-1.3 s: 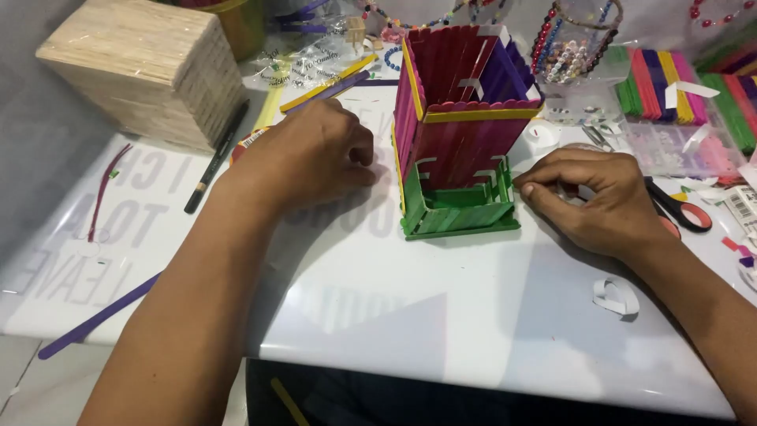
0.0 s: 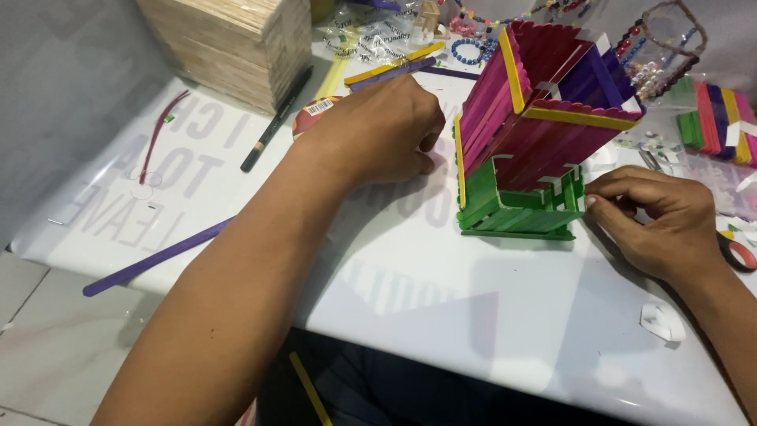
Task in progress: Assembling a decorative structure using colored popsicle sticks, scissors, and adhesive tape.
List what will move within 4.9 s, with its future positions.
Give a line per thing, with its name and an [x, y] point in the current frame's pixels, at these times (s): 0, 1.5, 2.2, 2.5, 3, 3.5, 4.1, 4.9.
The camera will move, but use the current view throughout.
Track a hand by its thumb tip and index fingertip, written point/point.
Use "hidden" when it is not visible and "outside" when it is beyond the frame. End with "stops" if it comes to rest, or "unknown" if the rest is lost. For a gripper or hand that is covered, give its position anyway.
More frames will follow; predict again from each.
left hand: [416, 163]/[411, 152] [417, 162]/[410, 151] [414, 162]/[410, 152] [413, 162]/[411, 154] [437, 195]/[427, 169] [521, 279]/[545, 173] [561, 213]/[529, 190] [504, 160]/[522, 185]
right hand: [588, 195]/[589, 202] [590, 195]/[590, 205] [590, 194]/[590, 203] [587, 196]/[589, 203] [583, 204]/[581, 204] [569, 242]/[586, 222] [577, 232]/[583, 227] [567, 219]/[570, 216]

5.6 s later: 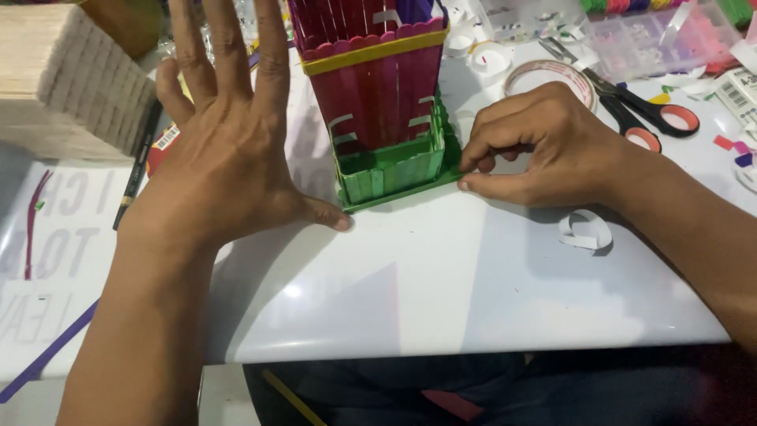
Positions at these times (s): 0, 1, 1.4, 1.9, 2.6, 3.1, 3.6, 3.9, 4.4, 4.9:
multicolored popsicle stick holder: [378, 89] [378, 89] [378, 89] [377, 78] [365, 79] stops
green popsicle stick: [402, 195] [406, 193] [412, 190] [428, 186] stops
left hand: [356, 229]/outside [355, 225]/[264, 18] [401, 192]/[347, 76] [390, 187]/[430, 128] [397, 187]/[421, 128] [383, 192]/[415, 129] [377, 187]/[410, 124] [374, 171]/[413, 120] [365, 173]/[402, 145] [367, 173]/[403, 150]
right hand: [459, 176]/[466, 176] [452, 188]/[454, 161] [452, 190]/[452, 159] [464, 189]/[505, 177] [473, 177]/[484, 177] [499, 179]/[502, 187] [484, 178]/[494, 185] [480, 173]/[489, 183] stops

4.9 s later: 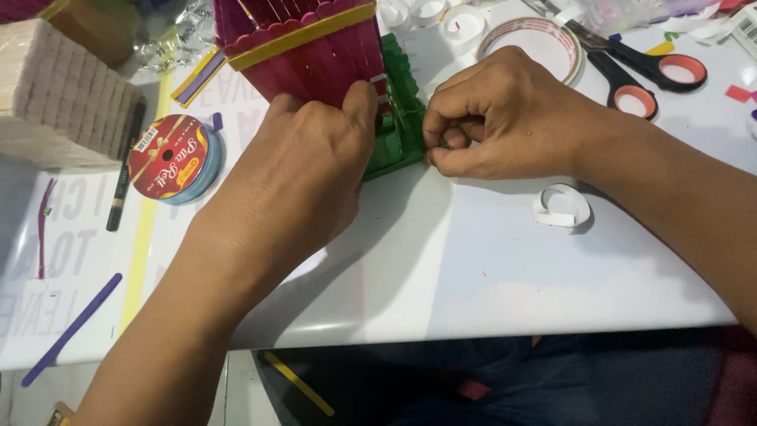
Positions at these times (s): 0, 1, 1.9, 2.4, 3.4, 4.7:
multicolored popsicle stick holder: [313, 62] [309, 60] [326, 63] [402, 120] [340, 76] [323, 56]
green popsicle stick: [383, 169] [388, 167] [389, 169] [391, 166] [393, 167] [358, 173]
left hand: [320, 157]/[354, 130] [312, 162]/[358, 117] [318, 144]/[364, 129] [322, 118]/[355, 127] [321, 148]/[362, 116] outside
right hand: [440, 150]/[445, 156] [445, 140]/[447, 147] [442, 148]/[455, 153] [438, 148]/[453, 155] [458, 68]/[485, 79] [427, 154]/[430, 134]

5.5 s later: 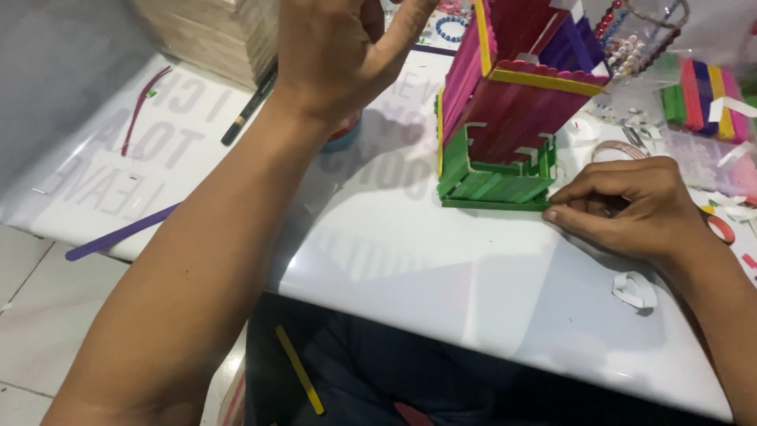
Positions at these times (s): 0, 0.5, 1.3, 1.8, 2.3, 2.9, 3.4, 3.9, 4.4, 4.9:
green popsicle stick: [494, 206] [493, 205] [497, 211] [491, 209] [491, 209] [491, 209] [491, 209] [497, 204] [502, 200] [506, 195]
right hand: [544, 211]/[554, 207] [541, 212]/[557, 209] [543, 218]/[574, 219] [516, 208]/[533, 168] [498, 195]/[499, 186] [478, 195]/[503, 188] [492, 213]/[516, 147] [554, 212]/[554, 185] [545, 218]/[563, 219] [553, 208]/[562, 214]

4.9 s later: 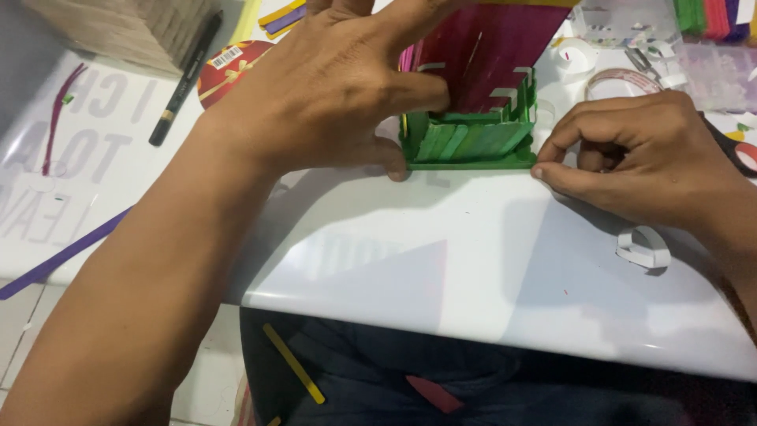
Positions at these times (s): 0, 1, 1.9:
left hand: [393, 174]/[422, 104] [394, 161]/[408, 107] [391, 171]/[427, 88]
right hand: [540, 167]/[551, 174] [538, 163]/[546, 163] [541, 171]/[548, 151]

